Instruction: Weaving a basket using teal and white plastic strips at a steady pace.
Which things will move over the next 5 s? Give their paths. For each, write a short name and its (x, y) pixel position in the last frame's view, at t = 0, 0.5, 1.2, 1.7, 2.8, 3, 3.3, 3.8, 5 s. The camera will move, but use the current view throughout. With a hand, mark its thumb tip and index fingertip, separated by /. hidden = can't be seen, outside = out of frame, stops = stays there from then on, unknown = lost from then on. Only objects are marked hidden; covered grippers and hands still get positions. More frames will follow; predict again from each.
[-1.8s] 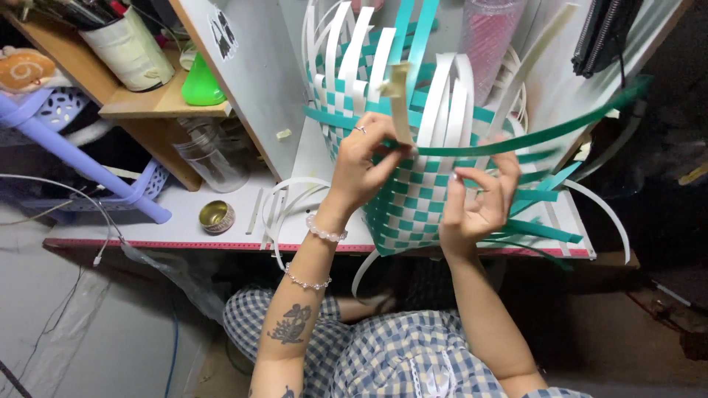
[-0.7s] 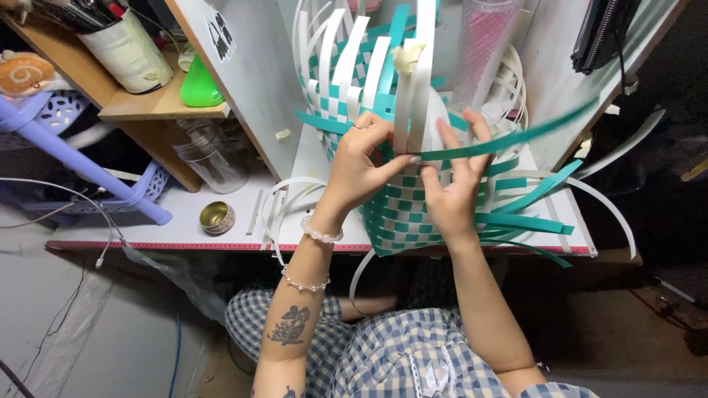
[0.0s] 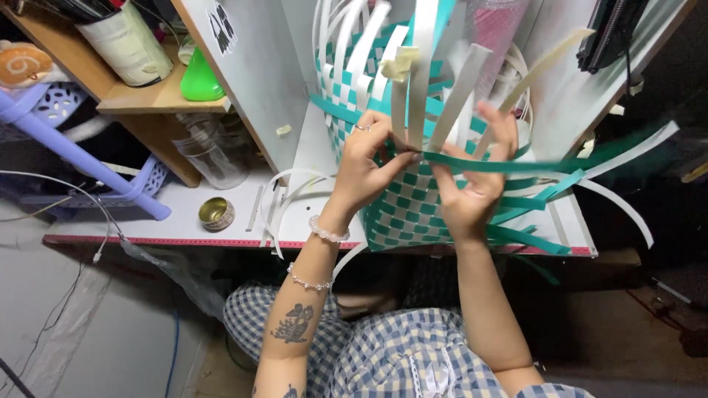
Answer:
left hand: (418, 150)/(409, 148) (422, 149)/(409, 147) (425, 145)/(406, 150) (432, 160)/(414, 140) (441, 169)/(410, 141) (444, 175)/(418, 137) (436, 161)/(408, 134) (423, 158)/(401, 131) (424, 175)/(401, 145)
right hand: (422, 152)/(432, 147) (428, 149)/(434, 147) (426, 157)/(471, 138) (433, 158)/(468, 158) (427, 163)/(434, 178) (433, 170)/(435, 181) (500, 179)/(535, 195) (487, 180)/(585, 179) (466, 158)/(479, 152)

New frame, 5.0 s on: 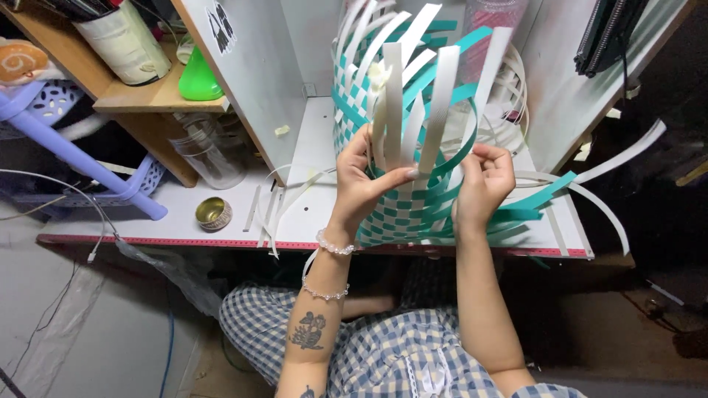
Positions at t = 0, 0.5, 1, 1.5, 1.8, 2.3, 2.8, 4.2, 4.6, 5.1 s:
teal and white woven basket: (412, 161) (409, 158) (403, 156) (401, 157) (403, 157) (391, 156) (391, 156) (393, 154) (391, 160) (382, 162)
left hand: (419, 173)/(396, 142) (421, 172)/(397, 148) (417, 160)/(388, 149) (423, 167)/(390, 148) (404, 176)/(362, 132) (426, 194)/(385, 159) (421, 195)/(376, 166) (414, 233)/(355, 190) (424, 234)/(361, 194) (392, 230)/(349, 200)
right hand: (462, 155)/(475, 149) (435, 162)/(444, 150) (448, 170)/(449, 146) (451, 153)/(464, 126) (444, 158)/(454, 149) (427, 179)/(437, 179) (433, 186)/(432, 183) (420, 234)/(437, 220) (448, 242)/(456, 243) (432, 249)/(425, 236)

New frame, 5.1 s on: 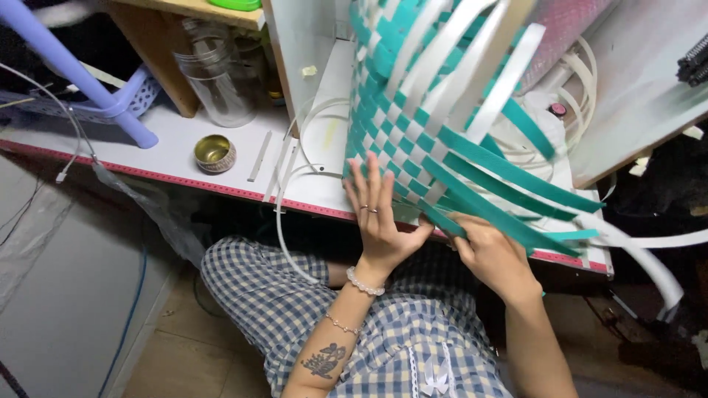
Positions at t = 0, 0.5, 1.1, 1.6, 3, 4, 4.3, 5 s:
teal and white woven basket: (429, 130) (431, 126) (425, 116) (422, 117) (419, 129) (424, 114) (427, 114) (422, 111)
left hand: (424, 208)/(393, 167) (410, 209)/(399, 173) (405, 203)/(415, 213) (367, 194)/(392, 189) (418, 216)/(423, 205) (435, 209)/(439, 195) (441, 206)/(460, 196) (437, 204)/(449, 197)
right hand: (458, 236)/(450, 220) (455, 239)/(447, 224) (436, 212)/(449, 246) (409, 224)/(425, 252) (415, 254)/(442, 206) (460, 150)/(474, 142) (476, 135)/(568, 84) (447, 126)/(450, 114)

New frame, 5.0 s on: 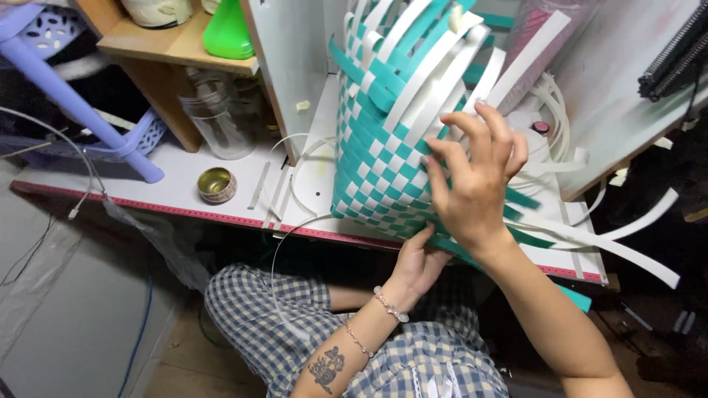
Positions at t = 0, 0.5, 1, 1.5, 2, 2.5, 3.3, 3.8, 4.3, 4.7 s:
teal and white woven basket: (407, 142) (407, 137) (420, 131) (442, 151) (442, 167) (452, 166) (448, 165) (458, 161) (445, 161) (444, 161)
left hand: (430, 226)/(441, 219) (430, 217)/(447, 212) (475, 191)/(501, 195) (480, 320)/(481, 315) (411, 181)/(432, 155) (432, 157)/(434, 147) (445, 135)/(436, 131) (436, 136)/(435, 135) (475, 141)/(451, 131) (457, 117)/(450, 106)
right hand: (427, 156)/(429, 146) (457, 179)/(493, 131) (441, 162)/(468, 148) (479, 214)/(485, 194) (501, 216)/(497, 197) (492, 193)/(517, 169) (494, 166)/(526, 167) (509, 171)/(532, 171) (502, 174)/(522, 174) (500, 175)/(519, 176)

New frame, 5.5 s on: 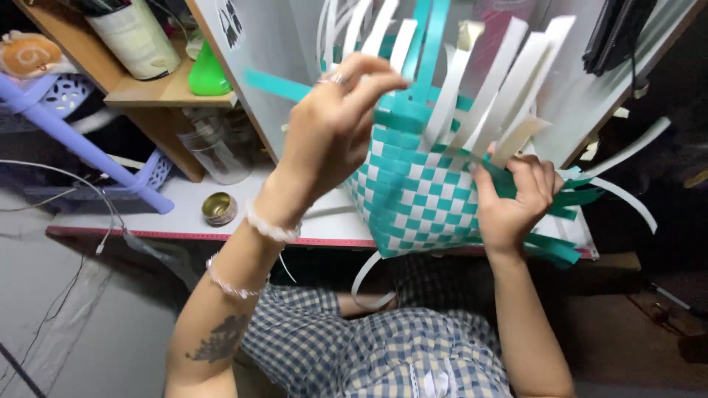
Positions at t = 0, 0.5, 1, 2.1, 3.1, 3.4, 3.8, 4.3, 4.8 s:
teal and white woven basket: (416, 160) (413, 169) (409, 166) (398, 161) stops
left hand: (363, 100)/(401, 85) (384, 181)/(392, 141) (425, 156)/(423, 134) (403, 139)/(402, 138) (408, 137)/(393, 142) (418, 139)/(391, 100) (419, 145)/(413, 139) (419, 143)/(408, 115) (414, 145)/(406, 141)
right hand: (475, 167)/(492, 159) (459, 182)/(487, 170) (452, 171)/(474, 162) (439, 160)/(480, 131) (413, 150)/(416, 148) (420, 140)/(431, 138) (411, 146)/(476, 139) (427, 147)/(433, 139) (425, 145)/(434, 133)

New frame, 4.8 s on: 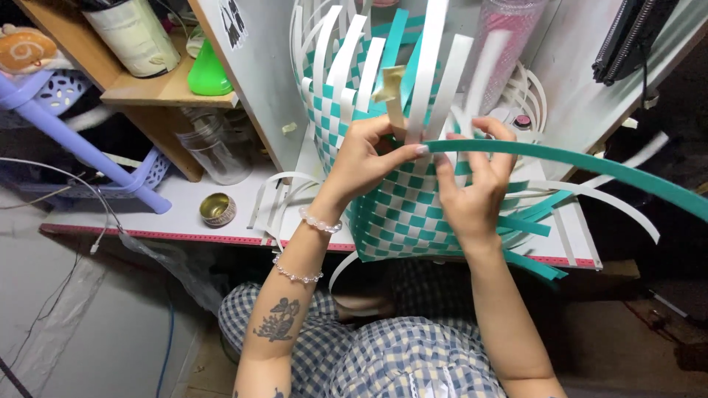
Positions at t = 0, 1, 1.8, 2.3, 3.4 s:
left hand: (423, 150)/(415, 146) (432, 141)/(411, 140) (430, 142)/(420, 119) (419, 156)/(414, 136) (432, 145)/(421, 131)
right hand: (435, 151)/(445, 139) (442, 153)/(513, 142) (445, 146)/(452, 148) (451, 147)/(457, 149) (453, 147)/(508, 138)

